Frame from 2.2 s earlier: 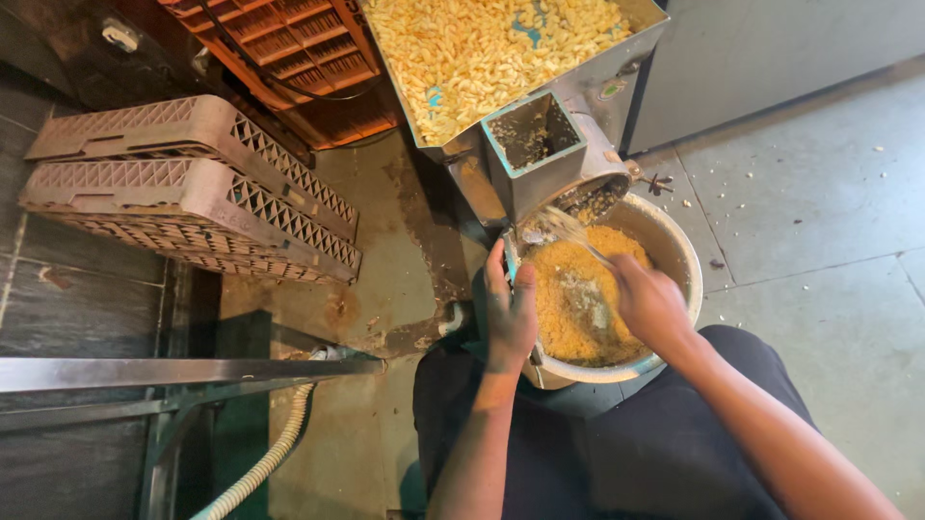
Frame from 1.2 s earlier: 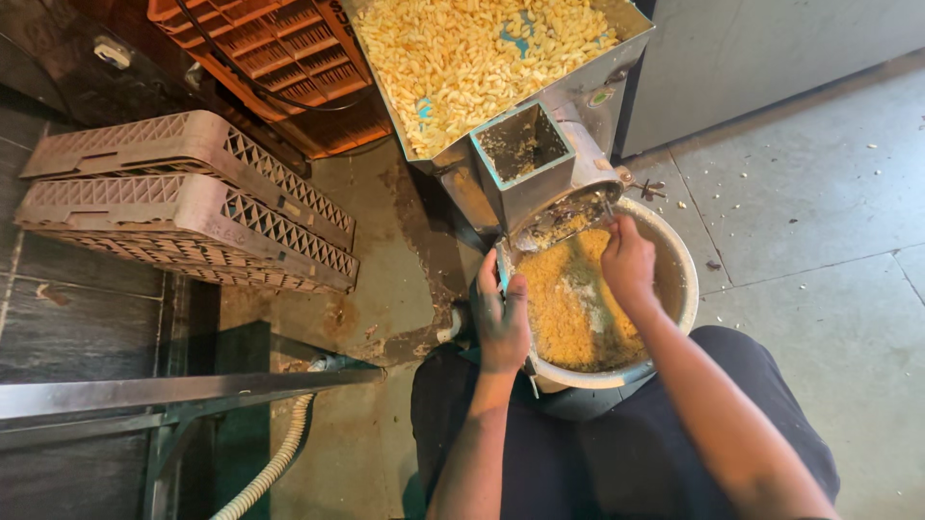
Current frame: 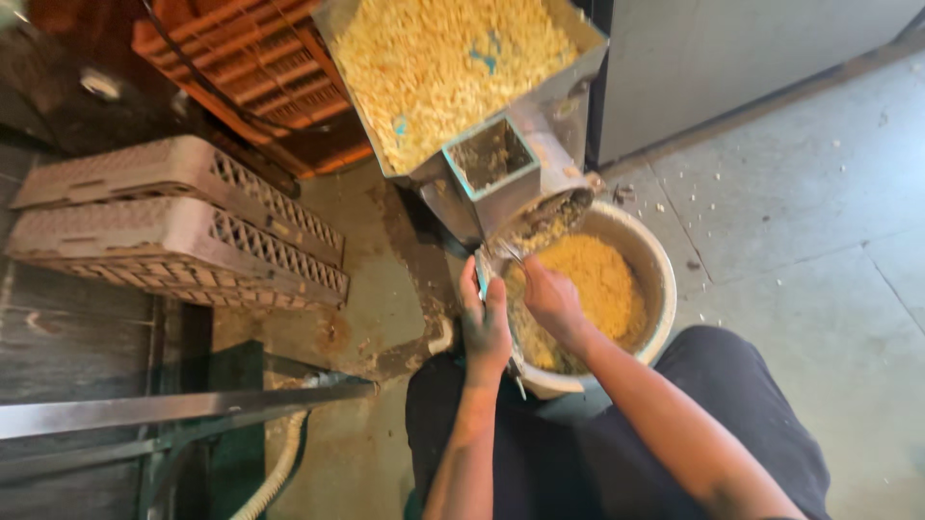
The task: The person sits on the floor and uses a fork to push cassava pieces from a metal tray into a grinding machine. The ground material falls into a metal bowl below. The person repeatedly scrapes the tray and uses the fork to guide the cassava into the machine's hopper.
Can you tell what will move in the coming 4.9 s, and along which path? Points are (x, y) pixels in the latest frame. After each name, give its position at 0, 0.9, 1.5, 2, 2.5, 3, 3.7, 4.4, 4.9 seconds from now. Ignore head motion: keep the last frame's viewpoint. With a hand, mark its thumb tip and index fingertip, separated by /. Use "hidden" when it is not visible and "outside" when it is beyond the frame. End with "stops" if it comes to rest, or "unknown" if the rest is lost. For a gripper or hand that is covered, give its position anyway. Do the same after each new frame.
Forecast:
metal fork: (516, 257) (536, 250) (607, 240) (580, 239) (594, 308) (518, 251) (574, 226) (585, 289) (544, 262)
right hand: (529, 274)/(528, 269) (557, 261)/(548, 268) (623, 264)/(620, 263) (589, 249)/(583, 253) (615, 318)/(609, 318) (524, 270)/(522, 264) (579, 239)/(568, 242) (613, 292)/(601, 303) (581, 281)/(571, 292)

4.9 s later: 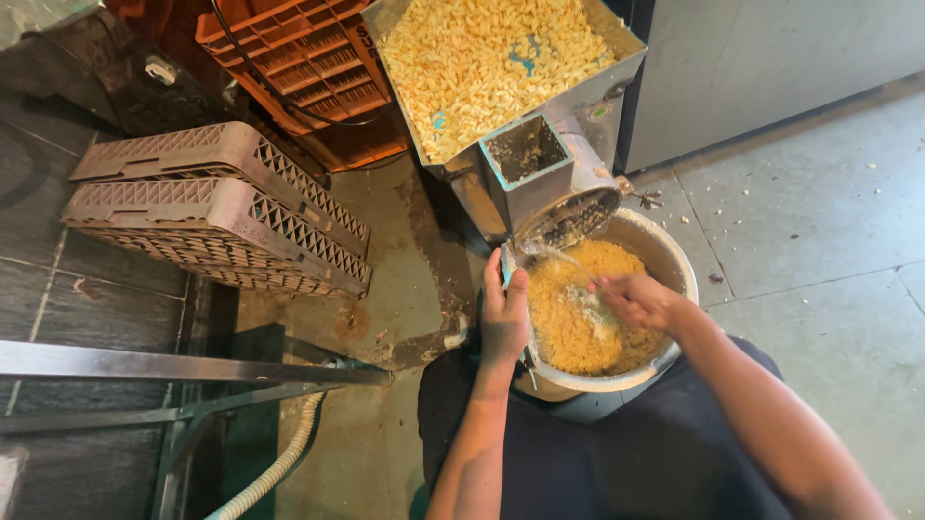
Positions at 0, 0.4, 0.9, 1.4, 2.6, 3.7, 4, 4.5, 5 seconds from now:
metal fork: (569, 261) (600, 283) (580, 221) hidden (607, 227) (613, 226) (592, 234) (609, 312) (582, 283)
right hand: (605, 283)/(595, 293) (628, 301)/(623, 299) (606, 226)/(598, 221) (576, 242)/(579, 243) (632, 233)/(629, 246) (621, 240)/(618, 231) (606, 246)/(589, 249) (633, 320)/(628, 317) (617, 300)/(606, 311)

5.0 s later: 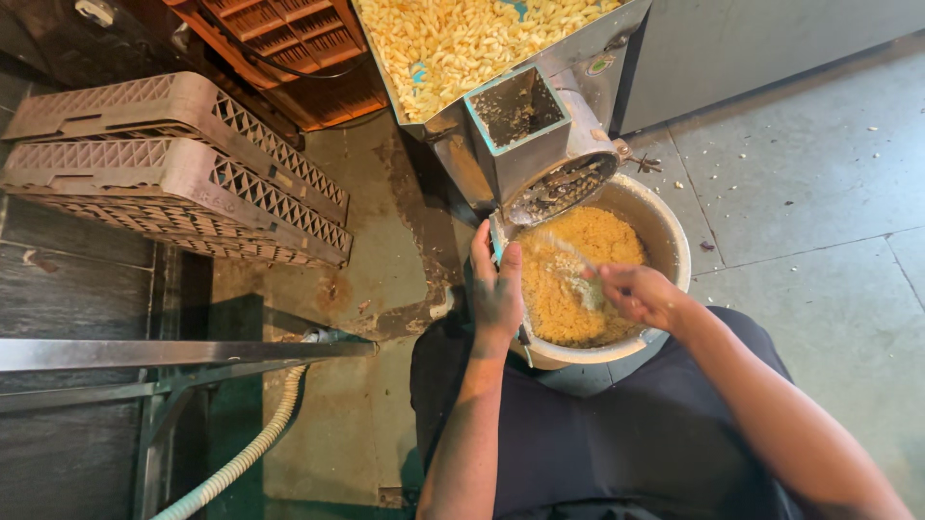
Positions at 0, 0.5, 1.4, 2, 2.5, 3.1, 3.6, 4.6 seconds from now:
metal fork: (574, 256) (588, 296) (674, 115) (665, 155) (662, 190) (578, 57) (579, 56) (573, 48)
round hinged steel grinder cover: (499, 246) (500, 249) (566, 203) (555, 208) (546, 199) stops
metal wing-nut latch: (645, 163) (645, 163) (650, 173) (639, 185) (609, 179) (623, 186) (620, 182) (621, 177)
left hand: (512, 246)/(488, 222) (514, 247)/(490, 224) (624, 221)/(638, 177) (627, 213)/(619, 156) (652, 223)/(649, 220) (548, 92)/(551, 86) (556, 75)/(556, 73) (551, 77)/(550, 75)
right hand: (609, 273)/(597, 284) (622, 326)/(611, 311) (654, 146)/(640, 166) (645, 195)/(645, 175) (611, 261)/(608, 249) (626, 186)/(617, 192) (641, 176)/(628, 179) (653, 167)/(638, 159)

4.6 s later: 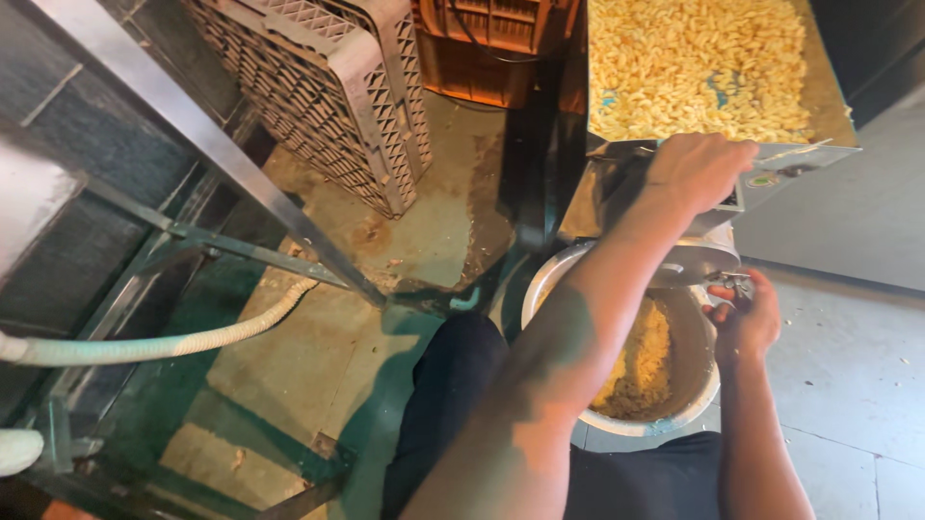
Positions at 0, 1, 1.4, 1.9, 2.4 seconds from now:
metal fork: (781, 152) (781, 152) (779, 151) (777, 149) (761, 154)

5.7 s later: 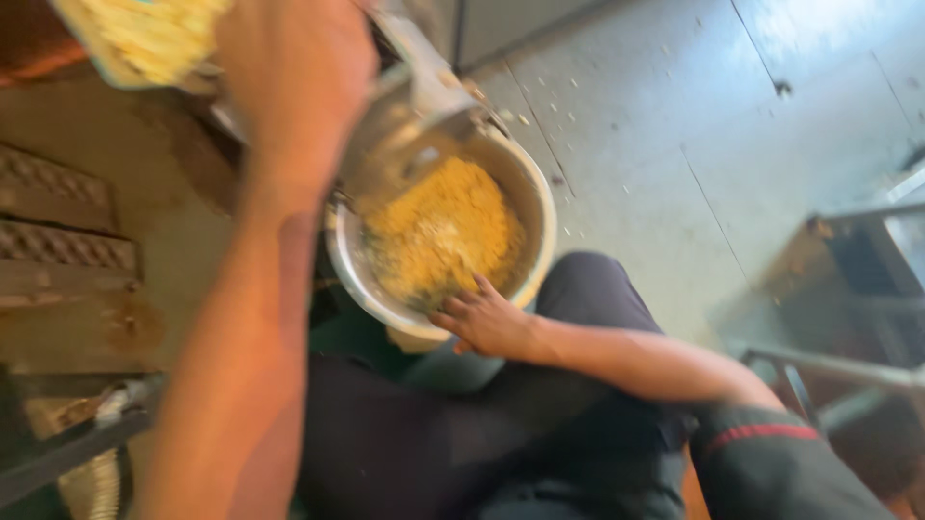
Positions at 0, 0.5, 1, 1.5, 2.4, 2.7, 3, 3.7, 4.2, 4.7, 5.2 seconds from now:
right hand: (460, 353)/(433, 314) (476, 316)/(473, 274) (522, 138)/(512, 129) outside outside outside outside outside outside outside outside

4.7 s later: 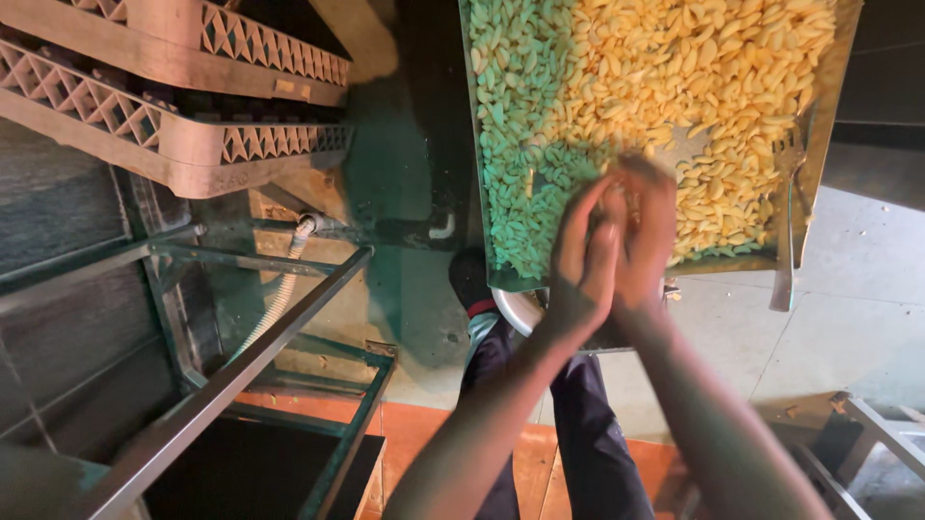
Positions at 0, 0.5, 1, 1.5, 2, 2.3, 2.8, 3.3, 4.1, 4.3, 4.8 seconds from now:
handful of pale yellow cassava pieces: hidden (599, 202) (632, 291) hidden hidden hidden hidden hidden hidden hidden hidden
handful of pale yellow cassava pieces: hidden hidden hidden hidden (583, 100) (610, 167) (650, 282) (617, 302) (604, 291) (604, 293) hidden
left hand: (607, 230)/(603, 186) (585, 208)/(580, 186) (609, 309)/(615, 287) (602, 288)/(607, 265) (583, 105)/(563, 58) (592, 163)/(597, 140) (634, 260)/(639, 243) (602, 313)/(602, 304) (590, 302)/(574, 288) (584, 308)/(572, 290) (523, 243)/(520, 225)
right hand: (614, 203)/(621, 182) (627, 204)/(615, 181) (667, 303)/(645, 275) (624, 269)/(627, 244) (596, 115)/(594, 75) (628, 162)/(612, 142) (685, 268)/(652, 243) (657, 315)/(626, 302) (622, 303)/(630, 298) (625, 301)/(630, 298) (568, 317)/(596, 262)

